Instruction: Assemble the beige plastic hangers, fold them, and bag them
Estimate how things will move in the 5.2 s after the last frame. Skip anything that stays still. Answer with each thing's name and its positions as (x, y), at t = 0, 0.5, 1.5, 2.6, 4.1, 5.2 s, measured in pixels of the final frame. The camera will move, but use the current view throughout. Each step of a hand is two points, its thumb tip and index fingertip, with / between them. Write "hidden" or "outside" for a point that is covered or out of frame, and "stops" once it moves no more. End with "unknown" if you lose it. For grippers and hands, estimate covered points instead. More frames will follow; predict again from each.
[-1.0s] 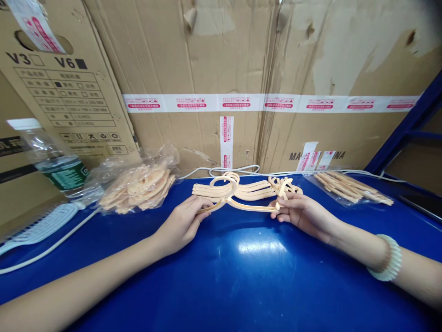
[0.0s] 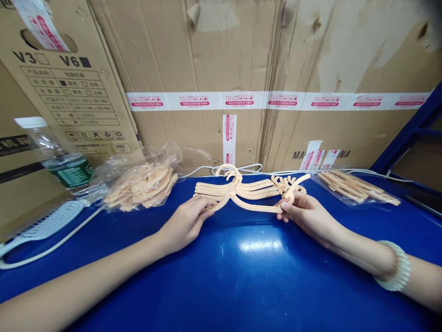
beige plastic hanger body: (231, 194) (223, 187) (241, 221) (236, 218) (233, 227) (233, 227)
beige hooked hanger end piece: (291, 191) (297, 184) (315, 240) (311, 228) stops
left hand: (211, 210)/(219, 209) (209, 207)/(215, 204) (207, 237)/(204, 240) (208, 237)/(195, 239) (200, 203)/(207, 199) (202, 202)/(207, 202)
right hand: (277, 204)/(285, 208) (283, 194)/(281, 189) (316, 249)/(310, 240) (306, 239)/(309, 233) (286, 198)/(279, 192) (282, 198)/(274, 194)

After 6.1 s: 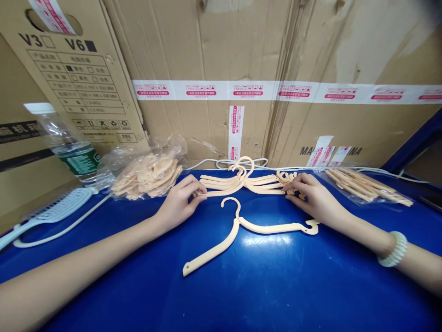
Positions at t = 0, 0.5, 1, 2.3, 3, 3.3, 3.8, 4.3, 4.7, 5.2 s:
beige plastic hanger body: (243, 183) (244, 188) (243, 187) (243, 175) (241, 177) (241, 179) (243, 180) (243, 186) (245, 184) (245, 169)
beige hooked hanger end piece: hidden hidden (286, 178) (298, 166) (315, 162) (305, 168) (298, 174) (301, 175) (307, 173) (316, 169)
right hand: (288, 194)/(283, 192) (289, 192)/(291, 195) (290, 189)/(285, 182) (315, 163)/(307, 162) (300, 179)/(298, 181) (299, 179)/(297, 182) (293, 186)/(294, 185) (290, 189)/(294, 191) (294, 188)/(301, 192) (301, 182)/(304, 184)

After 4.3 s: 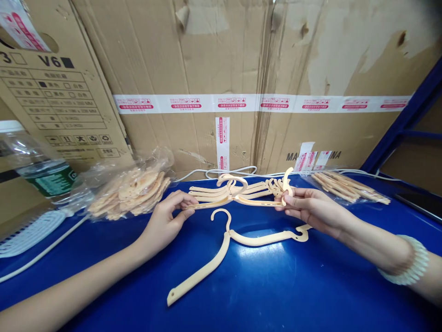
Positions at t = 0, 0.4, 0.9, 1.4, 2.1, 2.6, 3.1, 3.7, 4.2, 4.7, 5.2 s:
beige plastic hanger body: (228, 233) (228, 233) (228, 233) (228, 233) (228, 233) (230, 232) (229, 231) (233, 226) stops
beige plastic hanger body: (232, 197) (233, 196) (232, 180) (235, 195) (235, 261) (231, 237) (223, 245) (233, 232) stops
beige hooked hanger end piece: (287, 183) (291, 181) (299, 176) (313, 175) (317, 243) (311, 241) (300, 245) (301, 237) (312, 239) stops
left hand: (194, 207)/(196, 207) (195, 208)/(198, 208) (199, 212)/(202, 209) (190, 228)/(188, 236) (164, 303)/(178, 310) (179, 267)/(183, 273) (195, 260)/(199, 268) (211, 247)/(218, 245) (214, 248)/(223, 238) (192, 203)/(199, 203) (191, 203)/(200, 197)
right hand: (278, 198)/(282, 199) (281, 197)/(289, 200) (286, 191)/(290, 192) (310, 173)/(304, 177) (315, 237)/(317, 241) (311, 236)/(316, 237) (293, 242)/(296, 239) (282, 245)/(288, 240) (278, 210)/(283, 213) (289, 187)/(288, 189) (283, 197)/(274, 195)

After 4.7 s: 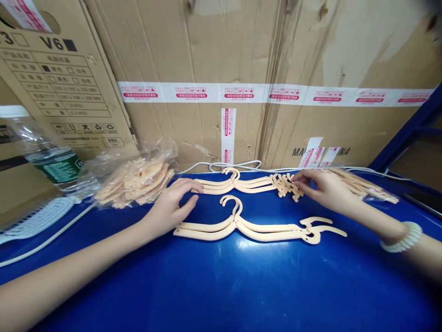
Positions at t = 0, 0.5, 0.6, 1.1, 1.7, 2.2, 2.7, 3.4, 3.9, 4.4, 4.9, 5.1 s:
beige plastic hanger body: (233, 185) (233, 185) (233, 185) (233, 185) (233, 185) (233, 185) (232, 188) (233, 184) (232, 177) (232, 176) (234, 179) (237, 181)
beige hooked hanger end piece: hidden hidden hidden hidden hidden hidden (284, 189) (291, 170) (301, 171) (299, 161) (309, 171) (303, 175)
left hand: (197, 195)/(203, 195) (195, 195)/(204, 190) (196, 195)/(205, 190) (195, 197)/(204, 194) (195, 198)/(203, 194) (195, 197)/(202, 193) (197, 197)/(202, 198) (198, 198)/(197, 199) (198, 197)/(192, 198) stops
right hand: (295, 182)/(293, 184) (288, 192)/(279, 190) (288, 193)/(278, 192) (290, 196)/(276, 196) (291, 194)/(274, 189) (290, 194)/(276, 193) (289, 193)/(281, 195) (306, 175)/(298, 174) (307, 171)/(308, 165) (300, 181)/(303, 164) (296, 181)/(298, 184) (292, 185)/(291, 189)

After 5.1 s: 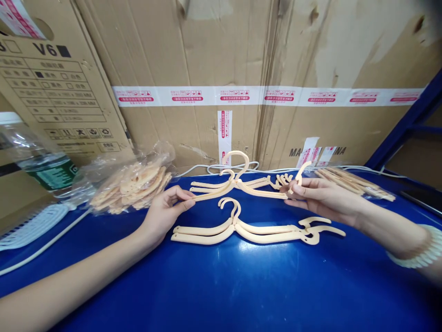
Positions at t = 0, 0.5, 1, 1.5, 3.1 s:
beige plastic hanger body: (234, 183) (236, 185) (238, 187) (237, 174) (238, 237)
beige hooked hanger end piece: (300, 175) (290, 181) (296, 180) (308, 174) (332, 245)
left hand: (198, 201)/(188, 203) (197, 201)/(188, 202) (196, 202)/(188, 203) (201, 202)/(194, 203) (181, 254)/(186, 255)
right hand: (290, 186)/(289, 189) (285, 194)/(285, 194) (284, 196)/(290, 197) (290, 190)/(296, 190) (299, 238)/(285, 218)

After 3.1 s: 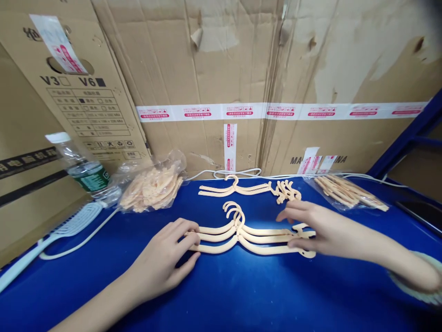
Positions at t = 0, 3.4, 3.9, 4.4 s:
beige plastic hanger body: (238, 237) (238, 224) stops
beige hooked hanger end piece: (309, 248) (300, 223) stops
left hand: (194, 247)/(198, 249) (192, 242)/(204, 244) (190, 241)/(203, 243) (192, 227)/(203, 227)

